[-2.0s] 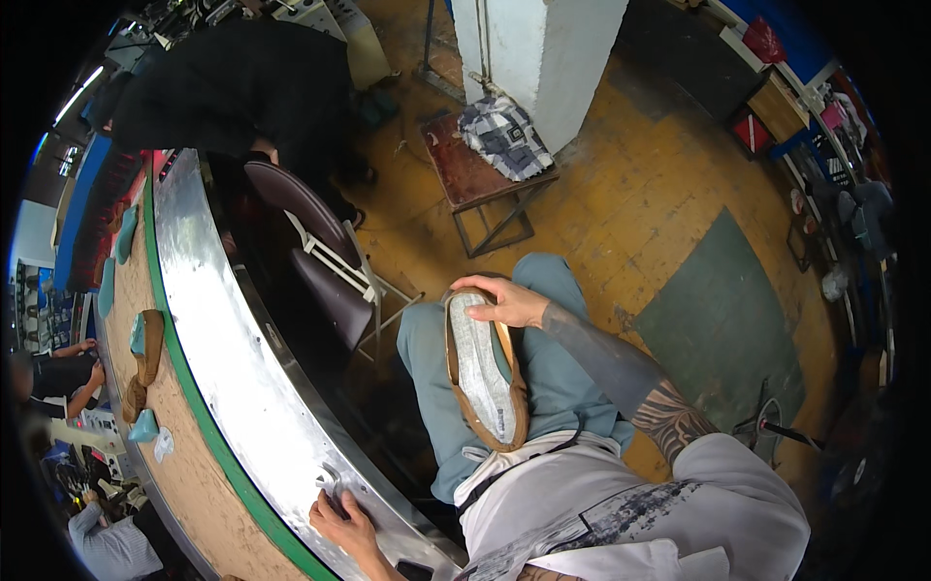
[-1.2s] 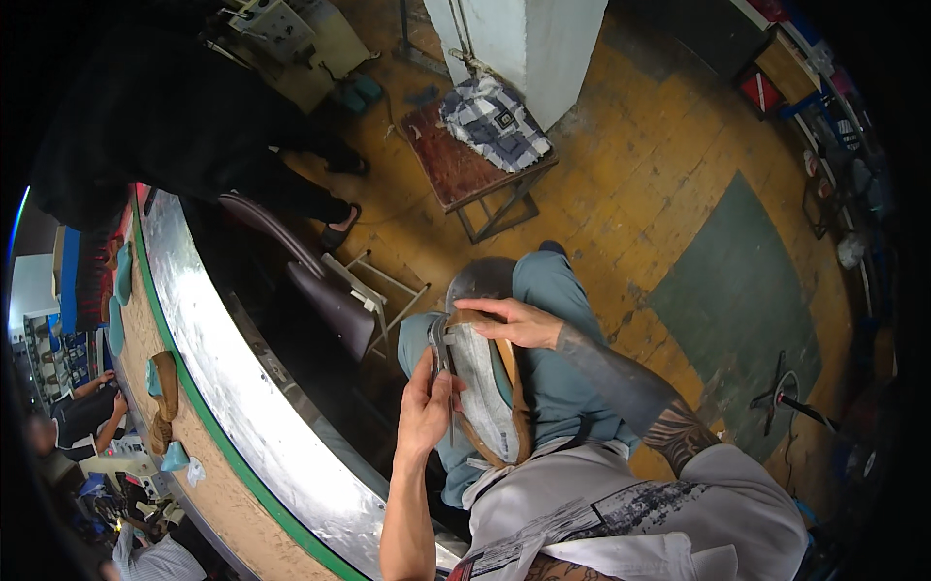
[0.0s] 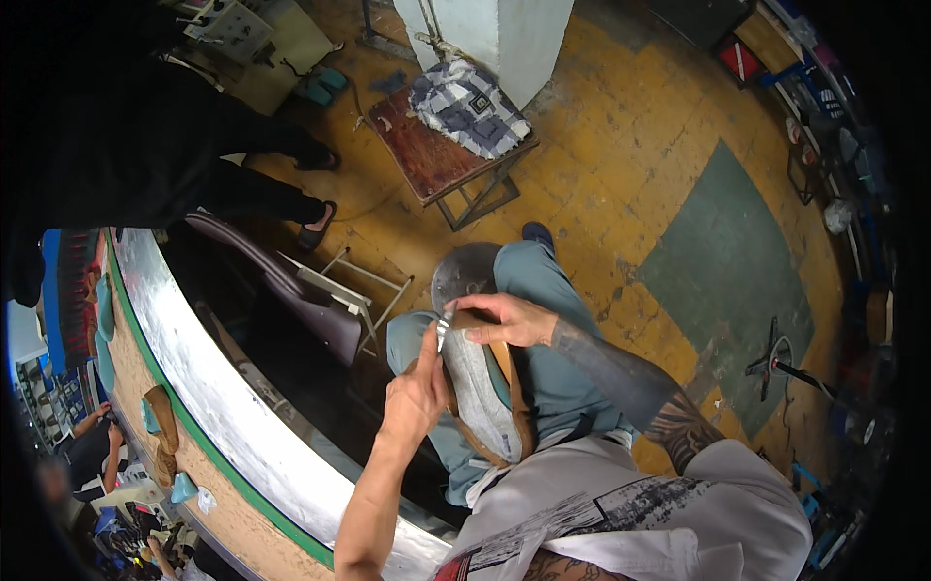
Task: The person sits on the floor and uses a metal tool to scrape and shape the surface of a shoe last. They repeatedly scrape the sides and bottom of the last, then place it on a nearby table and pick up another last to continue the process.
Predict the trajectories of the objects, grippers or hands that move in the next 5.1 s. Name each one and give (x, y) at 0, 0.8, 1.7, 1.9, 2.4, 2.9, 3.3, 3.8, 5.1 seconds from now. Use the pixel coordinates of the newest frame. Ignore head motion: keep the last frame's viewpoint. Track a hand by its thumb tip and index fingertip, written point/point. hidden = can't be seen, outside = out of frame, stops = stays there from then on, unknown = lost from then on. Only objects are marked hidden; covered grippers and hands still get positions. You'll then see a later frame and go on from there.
brown suede shoe on a last: (486, 389) (419, 343) (407, 334) (404, 331) (397, 327) (396, 332) (397, 332) (398, 335) (406, 343)
metal lasting pliers: (438, 349) (389, 419) (404, 358) (402, 333) (396, 354) (382, 358) (381, 345) (369, 359) (347, 359)
left hand: (431, 363)/(424, 320) (379, 424)/(385, 394) (405, 370)/(393, 351) (411, 350)/(385, 317) (384, 357)/(400, 345) (374, 361)/(390, 348) (387, 356)/(382, 346) (375, 365)/(375, 353) (351, 357)/(329, 324)
right hand: (467, 344)/(447, 310) (450, 328)/(465, 283) (436, 344)/(423, 304) (437, 343)/(423, 307) (417, 352)/(383, 292) (418, 347)/(384, 298) (418, 348)/(385, 298) (415, 352)/(382, 302) (412, 359)/(403, 332)

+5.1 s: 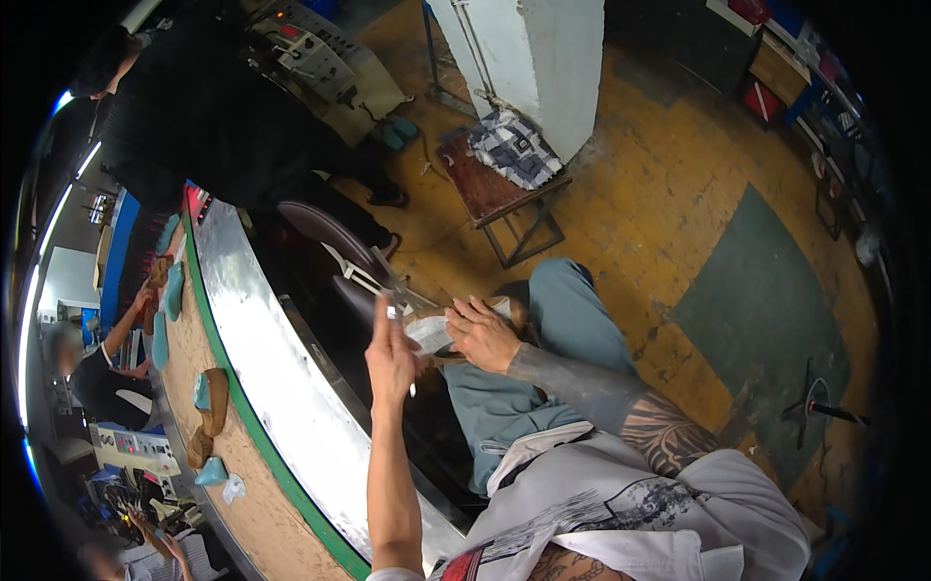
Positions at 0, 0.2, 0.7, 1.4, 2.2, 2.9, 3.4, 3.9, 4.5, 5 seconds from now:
brown suede shoe on a last: (451, 333) (451, 329) (467, 327) (455, 330) (527, 358) (523, 363) (521, 369) (522, 371) (518, 365) (522, 362)
metal lasting pliers: (399, 331) (397, 340) (405, 343) (479, 313) (489, 385) (509, 379) (507, 391) (488, 310) (487, 332) (497, 375)
left hand: (402, 329)/(388, 300) (399, 334)/(386, 309) (408, 334)/(389, 306) (479, 315)/(461, 283) (494, 399)/(495, 380) (504, 398)/(509, 361) (502, 409)/(505, 373) (491, 331)/(484, 284) (494, 346)/(484, 314) (504, 398)/(500, 370)
right hand: (455, 347)/(449, 323) (453, 345)/(448, 321) (478, 330)/(481, 298) (517, 326)/(521, 303) (546, 350)/(555, 337) (551, 377)/(555, 373) (520, 355)/(516, 334) (506, 364)/(514, 334) (509, 372)/(520, 338) (547, 362)/(530, 368)

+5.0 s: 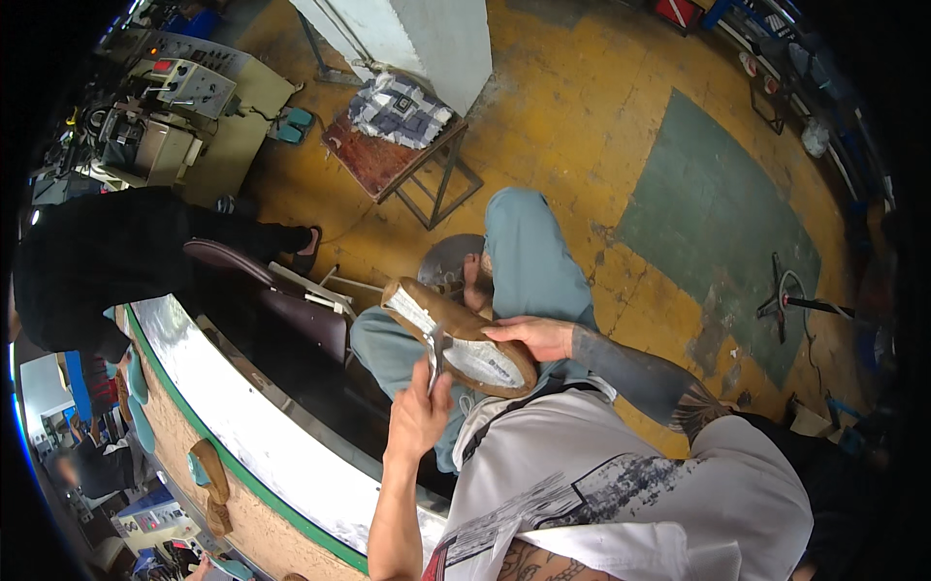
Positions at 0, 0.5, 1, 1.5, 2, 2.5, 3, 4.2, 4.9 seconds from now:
brown suede shoe on a last: (460, 338) (460, 338) (456, 340) (454, 341) (453, 340) (453, 341) (454, 340) (455, 340) (439, 344)
metal lasting pliers: (435, 362) (469, 378) (473, 386) (455, 361) (435, 365) (440, 354) (472, 364) (433, 343) (333, 450)
left hand: (448, 385)/(437, 355) (461, 405)/(471, 365) (471, 408)/(469, 393) (457, 372)/(442, 330) (440, 380)/(430, 359) (455, 370)/(430, 334) (474, 389)/(458, 351) (433, 352)/(419, 324) (342, 448)/(342, 453)
right hand: (484, 333)/(471, 341) (482, 332)/(471, 338) (485, 350)/(490, 328) (484, 369)/(489, 322) (489, 373)/(472, 329) (488, 374)/(475, 321) (495, 383)/(478, 319) (468, 353)/(481, 318) (409, 355)/(400, 286)

